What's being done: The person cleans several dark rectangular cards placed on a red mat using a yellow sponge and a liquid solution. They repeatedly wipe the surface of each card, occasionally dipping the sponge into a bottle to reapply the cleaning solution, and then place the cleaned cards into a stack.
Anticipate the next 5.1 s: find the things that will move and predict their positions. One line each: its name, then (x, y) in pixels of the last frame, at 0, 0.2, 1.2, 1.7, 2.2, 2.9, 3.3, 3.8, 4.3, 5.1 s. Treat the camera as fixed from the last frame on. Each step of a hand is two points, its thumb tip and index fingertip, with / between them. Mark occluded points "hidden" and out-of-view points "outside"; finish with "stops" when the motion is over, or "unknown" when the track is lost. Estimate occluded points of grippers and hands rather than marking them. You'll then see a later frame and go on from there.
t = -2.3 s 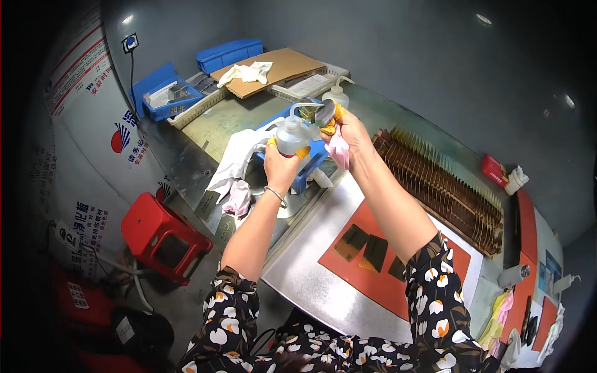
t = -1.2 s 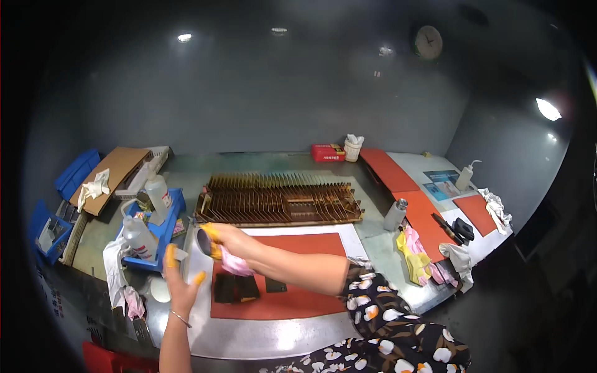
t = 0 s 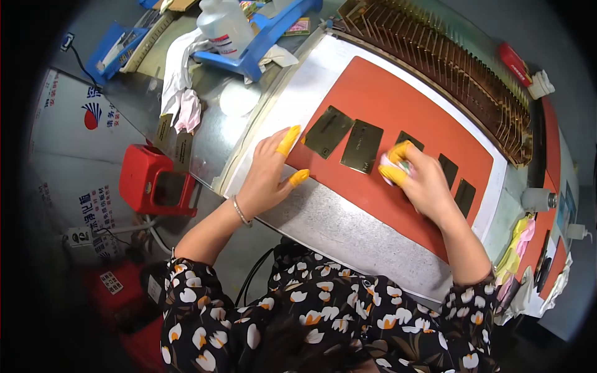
round dark pad with pink cloth: (393, 167) (398, 145) (394, 152) (399, 128) (400, 146) (376, 123) (423, 155) (399, 175) (400, 159) (413, 161)
left hand: (304, 169)/(300, 125) (322, 151)/(349, 102) (299, 188)/(299, 154) (297, 191)/(297, 158) (293, 187)/(294, 158) (286, 187)/(291, 159) (281, 186)/(288, 157) (274, 185)/(287, 157) (272, 187)/(286, 160) (275, 178)/(285, 154)
right hand: (388, 166)/(394, 163) (391, 136)/(392, 141) (326, 138)/(331, 135) (335, 123)/(334, 114) (339, 155)/(341, 149) (368, 125)/(372, 120) (372, 167)/(373, 163) (398, 174)/(398, 170) (400, 148)/(408, 145) (408, 162)/(410, 158)

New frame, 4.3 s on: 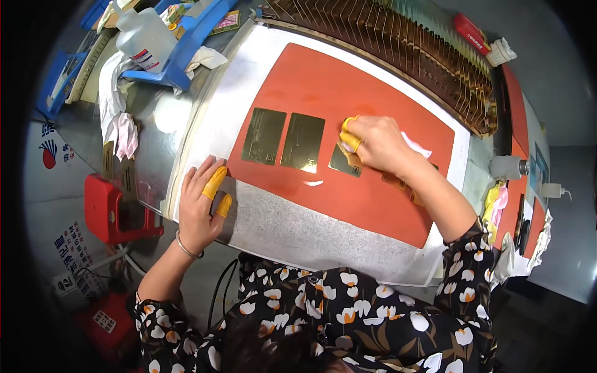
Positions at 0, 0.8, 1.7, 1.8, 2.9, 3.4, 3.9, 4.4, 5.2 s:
round dark pad with pink cloth: (349, 145) (364, 146) (389, 177) (390, 180) (390, 153) (395, 149) (442, 176) (430, 168) (411, 198)
left hand: (217, 199)/(225, 169) (218, 190)/(223, 163) (217, 189)/(220, 164) (217, 189)/(220, 164) (214, 192)/(218, 167) stops
right hand: (347, 134)/(356, 129) (358, 148)/(360, 143) (397, 175)/(404, 171) (391, 177)/(398, 173) (392, 141)/(397, 137) (393, 151)/(394, 147) (397, 187)/(398, 183) (425, 168)/(429, 166) (412, 190)/(415, 189)

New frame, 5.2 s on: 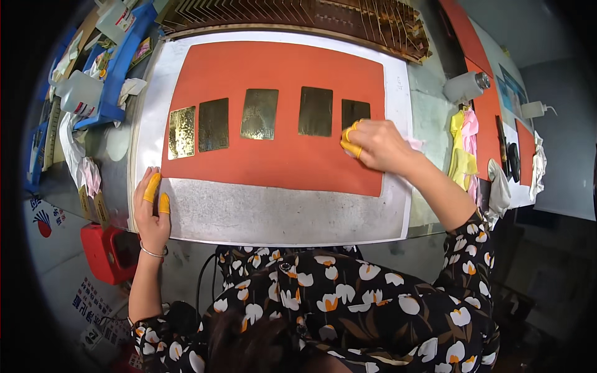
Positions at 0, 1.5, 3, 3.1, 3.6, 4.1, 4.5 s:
round dark pad with pink cloth: (353, 147) (365, 122) (327, 104) (325, 143) (225, 101) (239, 92) (235, 104)
right hand: (351, 139)/(354, 137) (360, 116)/(365, 114) (261, 116)/(263, 109) (260, 153)/(264, 147) (220, 104)/(225, 98) (187, 114)/(192, 107) (184, 129)/(189, 122)

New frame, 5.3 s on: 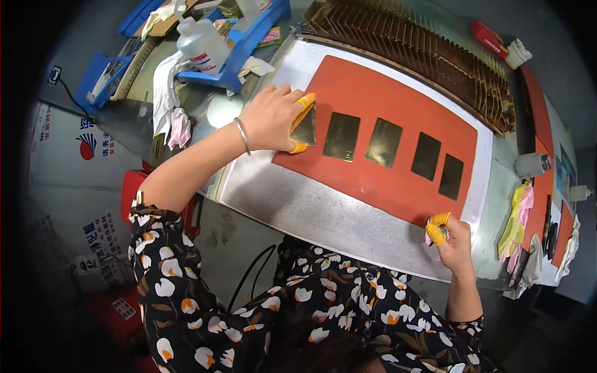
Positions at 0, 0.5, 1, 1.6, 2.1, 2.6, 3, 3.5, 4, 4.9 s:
round dark pad with pink cloth: (436, 234) (457, 225) (456, 224) (460, 225) (459, 226) (461, 226) (464, 220) (460, 226) stops
dark glossy metal card: (304, 126) (456, 73) hidden hidden hidden hidden hidden hidden hidden hidden
dark glossy metal card: (341, 136) (341, 136) (341, 136) (341, 136) (341, 136) (341, 136) (339, 147) (376, 123) hidden hidden
dark glossy metal card: (426, 156) (426, 156) (426, 156) (426, 156) (426, 156) (426, 156) (426, 156) (426, 156) (426, 156) (432, 143)
left hand: (301, 142)/(314, 95) (445, 85)/(455, 52) (457, 91)/(475, 54) (366, 171)/(384, 125) (440, 83)/(452, 51) (344, 161)/(371, 94) (325, 168)/(335, 121) (357, 141)/(384, 86) (449, 84)/(460, 55) (419, 153)/(431, 110)
right hand: (427, 227)/(429, 229) (455, 202)/(454, 205) (455, 205)/(453, 208) (464, 194)/(462, 197) (459, 198)/(458, 200) (465, 198)/(462, 200) (471, 190)/(468, 192) (464, 194)/(460, 197) stops

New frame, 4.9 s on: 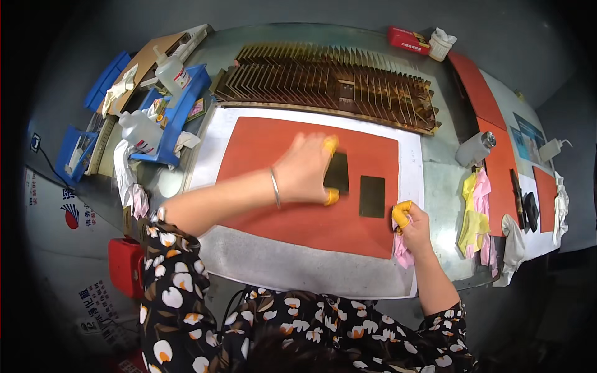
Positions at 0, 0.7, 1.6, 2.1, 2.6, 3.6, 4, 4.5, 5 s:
round dark pad with pink cloth: (401, 241) (407, 235) (412, 228) (409, 228) (417, 228) (421, 215) (424, 219) (421, 216) (407, 229)
dark glossy metal card: (372, 197) (372, 197) (379, 206) (326, 103) hidden hidden hidden hidden hidden
dark metal card with printed text: hidden hidden hidden hidden hidden (177, 239) (272, 178) stops
left hand: (331, 185)/(332, 141) (360, 165)/(363, 113) (373, 224)/(366, 186) (325, 124)/(329, 74) (351, 109)/(348, 85) (156, 225)/(163, 224) (164, 195)/(156, 190) (124, 236)/(127, 234) (257, 189)/(252, 197)
right hand: (394, 210)/(393, 214) (406, 205)/(404, 209) (418, 198)/(414, 201) (415, 200)/(412, 202) (425, 202)/(423, 205) (429, 189)/(426, 191) (432, 193)/(430, 195) (427, 191)/(425, 191) (411, 199)/(409, 201)

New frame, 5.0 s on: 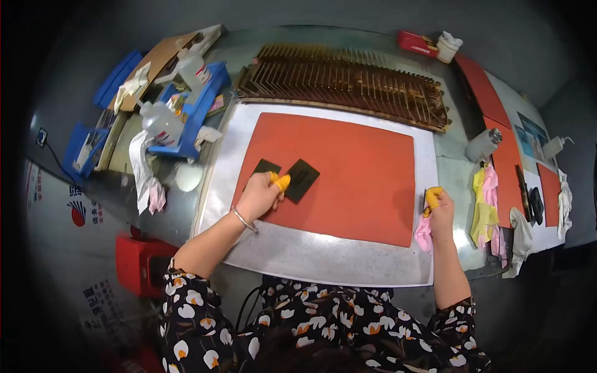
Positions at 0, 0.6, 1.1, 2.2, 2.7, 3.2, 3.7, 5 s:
dark metal card with printed text: (300, 181) (299, 165) (307, 179) (315, 178) stops
dark gold card with printed text: hidden hidden hidden hidden (409, 168) (418, 201) stops
left hand: (283, 180)/(277, 189) (299, 181)/(289, 148) (308, 194)/(285, 182) (337, 100)/(347, 73) (361, 192)/(379, 134) (333, 222)/(345, 164) (426, 137)/(432, 94) (436, 193)/(436, 159)
right hand: (428, 193)/(426, 194) (426, 199)/(425, 202) (429, 195)/(427, 197) (425, 200)/(423, 202) (441, 192)/(436, 196) (441, 189)/(437, 191) (437, 191)/(433, 195) (435, 202)/(427, 198)

